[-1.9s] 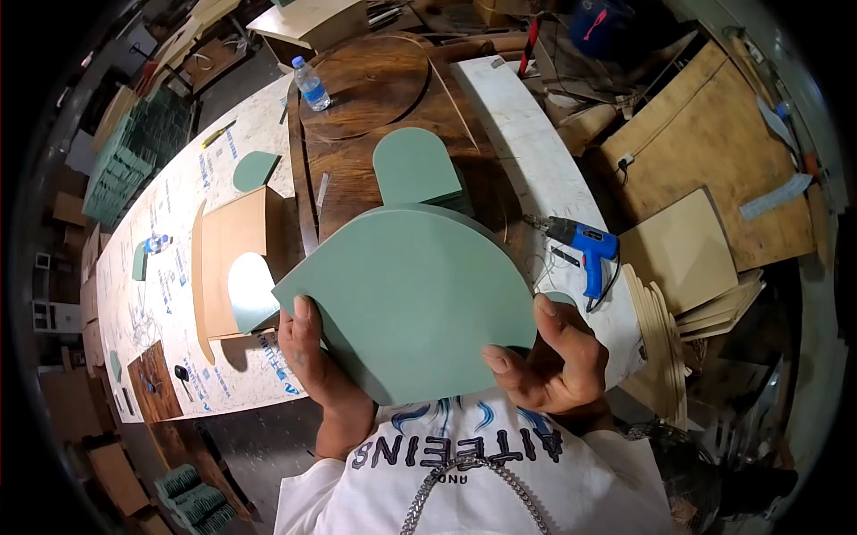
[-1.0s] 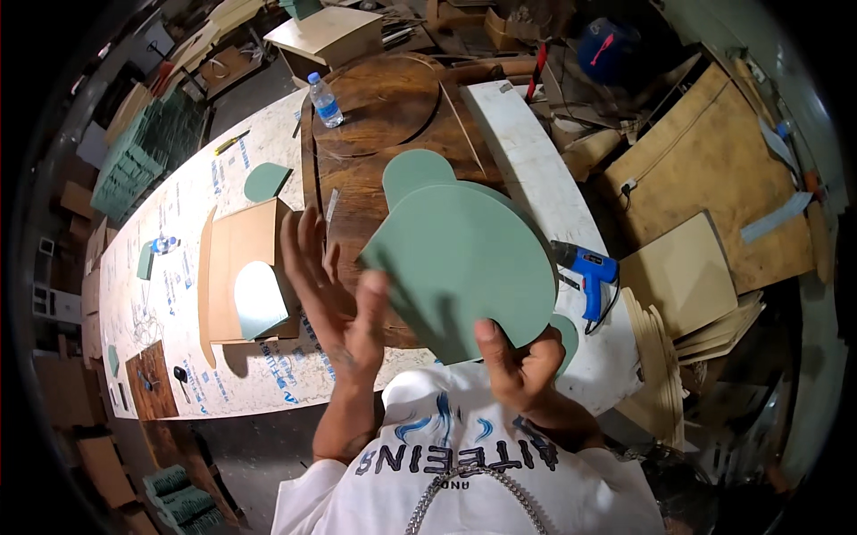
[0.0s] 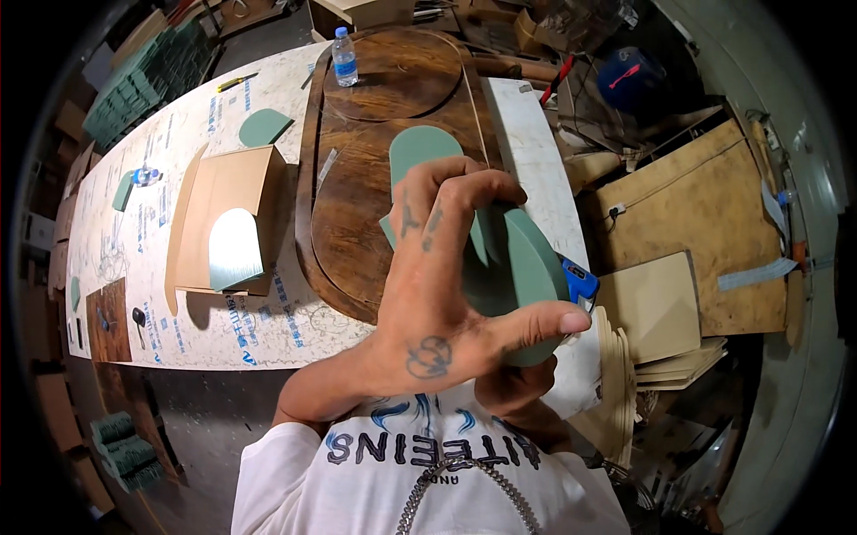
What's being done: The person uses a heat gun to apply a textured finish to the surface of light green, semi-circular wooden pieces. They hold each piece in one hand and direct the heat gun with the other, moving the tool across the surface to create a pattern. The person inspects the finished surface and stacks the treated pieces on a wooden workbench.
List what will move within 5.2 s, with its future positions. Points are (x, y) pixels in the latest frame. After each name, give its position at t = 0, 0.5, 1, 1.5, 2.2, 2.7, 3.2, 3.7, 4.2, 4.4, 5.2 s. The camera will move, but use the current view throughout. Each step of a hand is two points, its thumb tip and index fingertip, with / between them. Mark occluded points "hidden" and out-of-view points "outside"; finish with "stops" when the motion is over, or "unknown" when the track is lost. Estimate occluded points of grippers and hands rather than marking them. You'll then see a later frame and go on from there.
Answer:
green arch-shaped wooden panel: (506, 274) (505, 299) (485, 283) (480, 300) (473, 286) (466, 292) (461, 274) (459, 287) (469, 310) (461, 313) (466, 334)
left hand: (562, 326)/(506, 185) (516, 288)/(488, 207) (536, 345)/(486, 213) (452, 232)/(477, 213) (408, 207)/(423, 197) (401, 220)/(401, 228) (487, 314)/(429, 183) (499, 343)/(449, 258) (451, 281)/(473, 244) (438, 278)/(468, 253) (487, 317)/(442, 288)
right hand: (478, 338)/(495, 326) (474, 346)/(498, 306) (467, 348)/(488, 332) (471, 354)/(491, 310) (483, 344)/(503, 296) (477, 350)/(497, 312) (487, 347)/(495, 316) (480, 342)/(500, 316) (489, 340)/(508, 313) (501, 342)/(508, 318) (501, 344)/(514, 318)

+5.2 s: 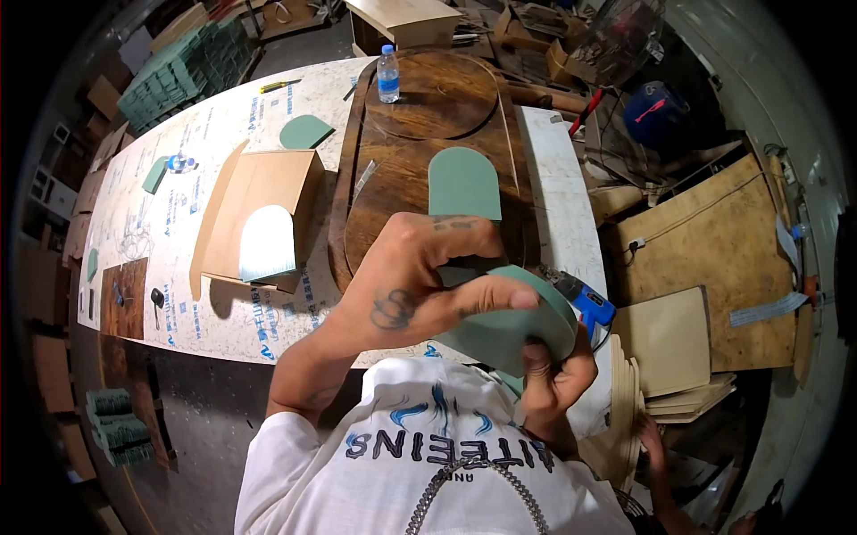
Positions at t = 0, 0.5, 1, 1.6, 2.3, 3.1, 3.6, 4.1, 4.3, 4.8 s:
green arch-shaped wooden panel: (502, 328) (488, 318) (492, 342) (479, 331) (469, 341) (478, 343) (497, 337) (468, 321) (458, 321) (430, 324)
left hand: (527, 306)/(488, 280) (484, 281)/(485, 264) (515, 327)/(467, 295) (482, 291)/(471, 273) (483, 315)/(479, 292) (488, 284)/(479, 251) (517, 276)/(491, 288) (429, 249)/(428, 223) (461, 276)/(453, 248) (400, 282)/(408, 261)
right hand: (531, 342)/(542, 321) (526, 340)/(538, 323) (512, 347)/(529, 340) (520, 334)/(527, 318) (503, 340)/(515, 325) (529, 341)/(536, 325) (534, 333)/(540, 326) (520, 319)/(526, 320) (501, 316)/(513, 311) (472, 323)/(489, 307)

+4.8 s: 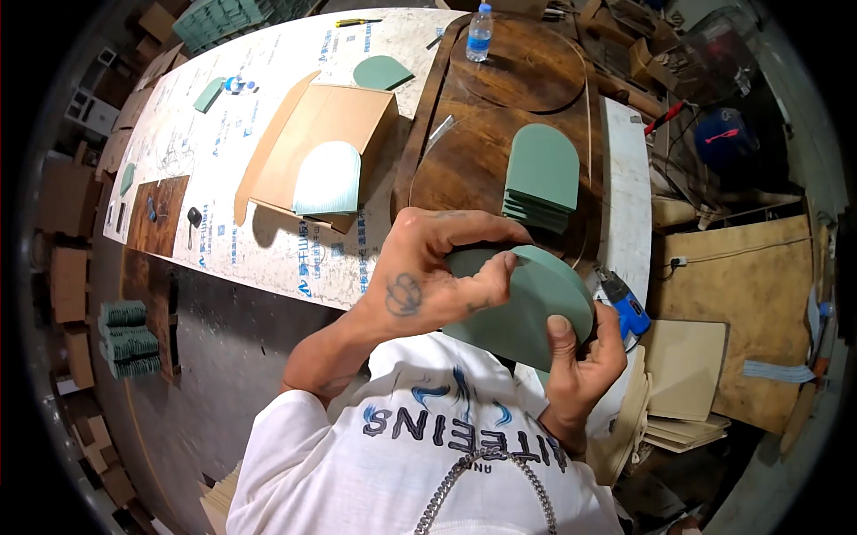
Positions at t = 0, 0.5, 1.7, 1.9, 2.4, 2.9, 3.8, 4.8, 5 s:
green arch-shaped wooden panel: (520, 310) (522, 317) (482, 295) (471, 292) (430, 283) (420, 266) (333, 177) stops
green arch-shaped wooden panel: (544, 165) (544, 165) (544, 165) (544, 165) (544, 165) (544, 165) (544, 165) (537, 189) (542, 204)
left hand: (507, 265)/(515, 243) (512, 276)/(519, 249) (453, 247)/(483, 226) (438, 239)/(475, 217) (394, 229)/(425, 206) (334, 232)/(350, 221) (302, 189)/(304, 190) (499, 198)/(502, 196) (471, 229)/(482, 218)
right hand: (557, 317)/(572, 304) (559, 329)/(576, 312) (535, 298)/(552, 285) (528, 293)/(545, 282) (477, 286)/(499, 271) (485, 267)/(495, 243) (522, 254)/(525, 248) (583, 213)/(571, 211) (603, 254)/(588, 239)

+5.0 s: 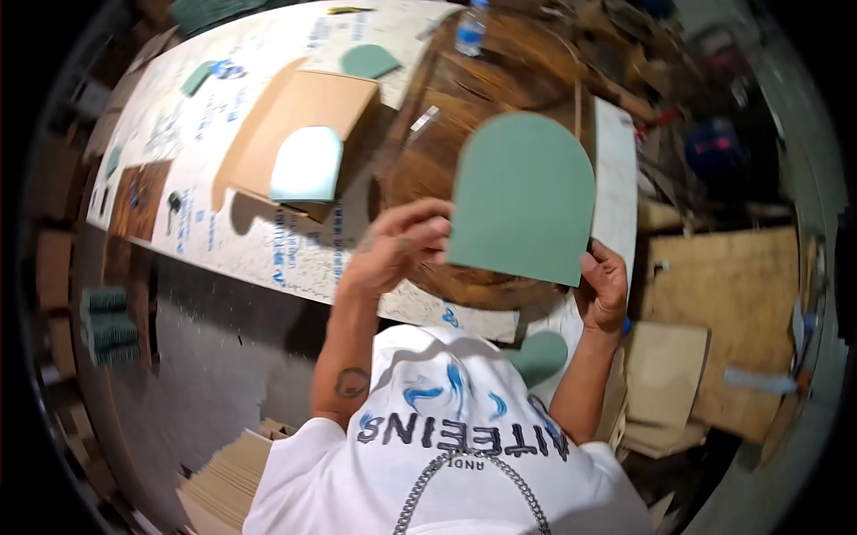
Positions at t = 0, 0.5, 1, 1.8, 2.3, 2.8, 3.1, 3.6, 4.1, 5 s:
green arch-shaped wooden panel: (522, 201) (529, 230) (514, 234) (532, 250) (550, 255) (413, 272) (412, 284) (428, 304) (456, 305) (568, 270)
left hand: (445, 223)/(458, 212) (395, 207)/(422, 190) (396, 225)/(431, 207) (416, 270)/(456, 245) (420, 248)/(455, 230) (470, 160)/(484, 205) (494, 172)/(487, 236) (507, 194)/(504, 277) (508, 197)/(504, 267) (532, 210)/(539, 211)
right hand: (584, 256)/(570, 240) (601, 305)/(581, 321) (608, 325)/(589, 288) (605, 347)/(598, 308) (604, 363)/(583, 333) (520, 394)/(507, 354) (605, 339)/(578, 324) (561, 357)/(535, 345) (548, 370)/(520, 357) (540, 314)/(546, 297)

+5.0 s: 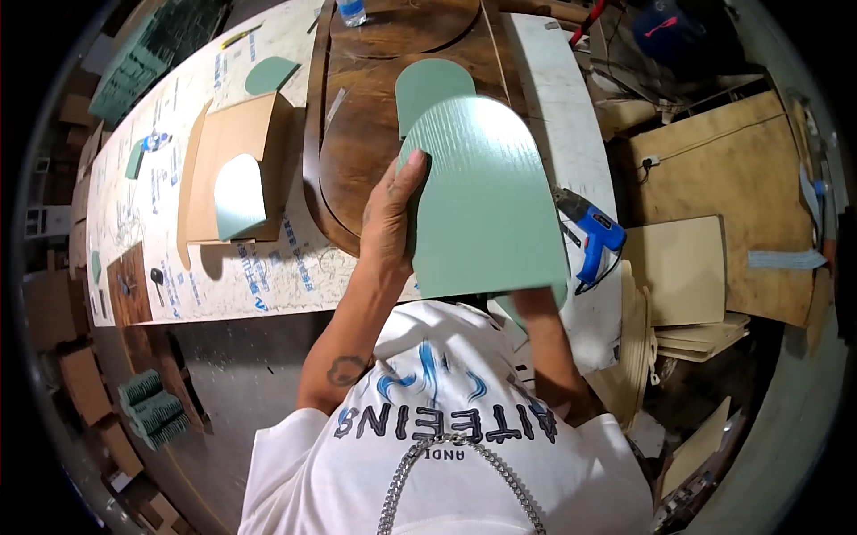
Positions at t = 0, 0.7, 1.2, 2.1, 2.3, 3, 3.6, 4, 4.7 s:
green arch-shaped wooden panel: (482, 201) (442, 157) (407, 161) (388, 158) (388, 159) (388, 160) (371, 150) (374, 139) (376, 144)
blue heat gun: (595, 227) (598, 224) (671, 220) (682, 235) (680, 231) (677, 230) (678, 220) (676, 211) (676, 212)
left hand: (413, 152)/(440, 148) (345, 132)/(368, 122) (307, 134)/(328, 108) (294, 122)/(313, 109) (294, 123)/(311, 112) (295, 125)/(315, 114) (279, 128)/(293, 110) stops
right hand: (500, 255)/(504, 235) (586, 237)/(599, 246) (665, 243)/(681, 235) (691, 253)/(711, 241) (686, 249)/(711, 236) (679, 250)/(708, 236) (685, 246)/(712, 231) (677, 237)/(715, 226) (681, 239)/(709, 226)

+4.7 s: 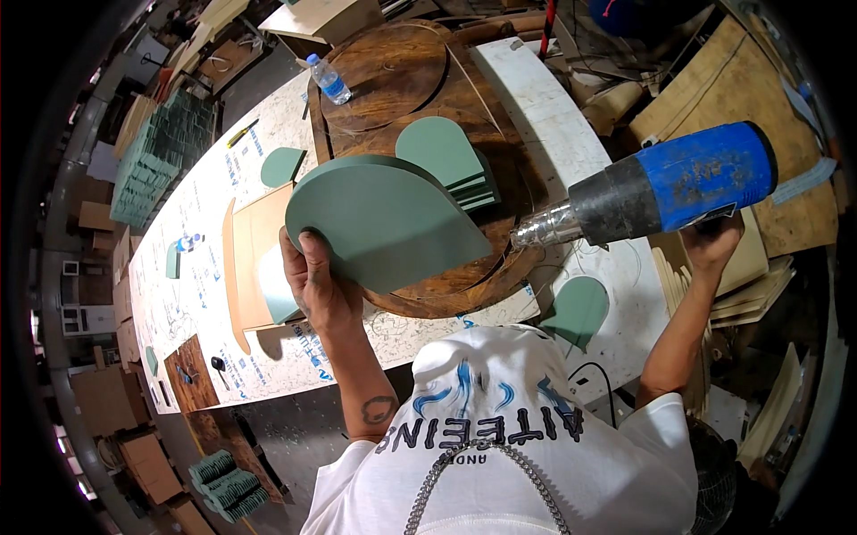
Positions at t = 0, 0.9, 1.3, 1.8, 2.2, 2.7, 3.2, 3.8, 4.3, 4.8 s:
green arch-shaped wooden panel: (384, 223) (390, 227) (388, 236) (399, 236) (400, 239) (406, 247) (401, 245) (392, 238) (386, 236) (402, 240)
blue heat gun: (666, 187) (686, 197) (702, 197) (701, 183) (697, 176) (696, 173) (695, 185) (698, 200) (692, 209) (692, 190)
left hand: (303, 236)/(310, 217) (306, 235)/(316, 211) (302, 248)/(308, 223) (314, 240)/(326, 219) (321, 244)/(333, 231) (331, 247)/(342, 235) (321, 246)/(331, 230) (307, 251)/(316, 220) (298, 250)/(306, 223) (316, 251)/(326, 224)
right hand: (680, 210)/(703, 185) (707, 202)/(726, 188) (713, 197)/(745, 181) (713, 188)/(747, 174) (711, 183)/(746, 167) (710, 181)/(746, 166) (713, 190)/(749, 176) (729, 201)/(753, 187) (739, 206)/(749, 189) (710, 197)/(747, 180)

